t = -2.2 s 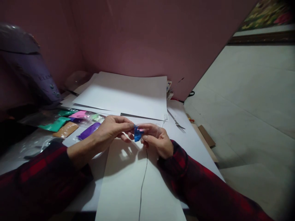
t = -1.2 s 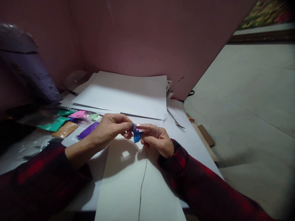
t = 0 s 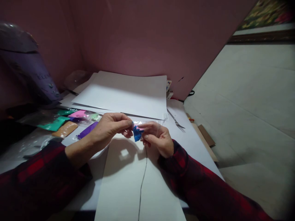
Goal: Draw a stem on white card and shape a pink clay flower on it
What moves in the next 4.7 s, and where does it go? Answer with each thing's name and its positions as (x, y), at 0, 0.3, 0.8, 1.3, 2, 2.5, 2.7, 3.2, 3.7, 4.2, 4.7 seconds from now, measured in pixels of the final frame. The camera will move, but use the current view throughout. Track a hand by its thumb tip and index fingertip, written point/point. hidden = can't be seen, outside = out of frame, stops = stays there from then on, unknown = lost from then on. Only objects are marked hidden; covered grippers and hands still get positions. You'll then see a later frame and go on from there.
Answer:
small clear plastic bag of blue clay: (137, 133) (137, 133) (135, 132) (138, 131) (138, 132) (140, 132) (140, 133) (140, 134) (142, 135) stops

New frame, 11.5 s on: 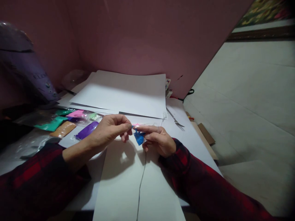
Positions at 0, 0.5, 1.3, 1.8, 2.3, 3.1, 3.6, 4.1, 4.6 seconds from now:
small clear plastic bag of blue clay: (139, 135) (139, 137) (138, 136) (139, 137) (137, 133) (134, 133) (132, 132) stops

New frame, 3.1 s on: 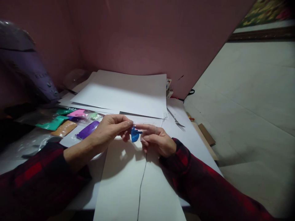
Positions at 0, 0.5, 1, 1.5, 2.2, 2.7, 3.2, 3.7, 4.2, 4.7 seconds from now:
small clear plastic bag of blue clay: (135, 133) (133, 132) (133, 134) (132, 132) (131, 130) (131, 128) (131, 130) (130, 130) (132, 135) (132, 136)
left hand: (136, 123)/(131, 130) (136, 122)/(131, 128) (137, 123)/(132, 130) (135, 121)/(131, 127) (134, 119)/(129, 126) (136, 119)/(137, 125) (136, 120)/(136, 126) (137, 121)/(137, 128) (138, 124)/(140, 132) (137, 125)/(138, 133)
right hand: (144, 140)/(134, 126) (144, 138)/(137, 130) (144, 141)/(135, 130) (143, 140)/(133, 127) (144, 139)/(133, 127) (143, 135)/(136, 119) (142, 136)/(135, 122) (139, 138)/(133, 125) (141, 138)/(131, 129) (141, 139)/(132, 135)

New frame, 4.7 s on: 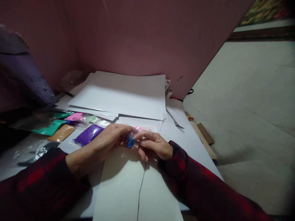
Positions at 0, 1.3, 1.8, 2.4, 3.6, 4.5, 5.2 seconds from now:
small clear plastic bag of blue clay: (131, 140) (131, 139) (131, 137) (132, 138) (131, 132) (129, 135) (132, 134)
left hand: (136, 129)/(137, 137) (136, 126)/(137, 136) (135, 125)/(137, 134) (135, 125)/(135, 135) (133, 121)/(135, 126) (135, 124)/(136, 128) (134, 125)/(140, 129)
right hand: (140, 143)/(131, 139) (138, 140)/(128, 133) (140, 140)/(129, 133) (140, 141)/(132, 138) (141, 137)/(134, 126) (139, 143)/(129, 134) (140, 136)/(132, 130)

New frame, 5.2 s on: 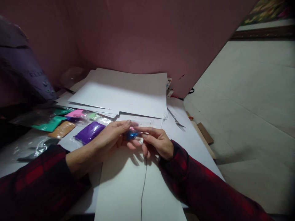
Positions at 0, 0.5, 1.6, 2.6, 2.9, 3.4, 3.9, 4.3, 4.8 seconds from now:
small clear plastic bag of blue clay: (133, 132) (132, 133) (134, 130) (134, 131) (133, 130) (132, 129) stops
left hand: (136, 122)/(141, 127) (138, 124)/(144, 126) (136, 126)/(137, 131) (135, 126)/(134, 130) (135, 125)/(133, 129) (133, 122)/(132, 127) (137, 125)/(133, 129) (135, 122)/(132, 123) (136, 124)/(134, 129)
right hand: (141, 134)/(133, 128) (139, 138)/(132, 133) (142, 135)/(132, 128) (139, 137)/(135, 135) (141, 135)/(133, 129) (140, 136)/(135, 127) (137, 142)/(132, 134) (138, 141)/(132, 126) (135, 142)/(130, 131)

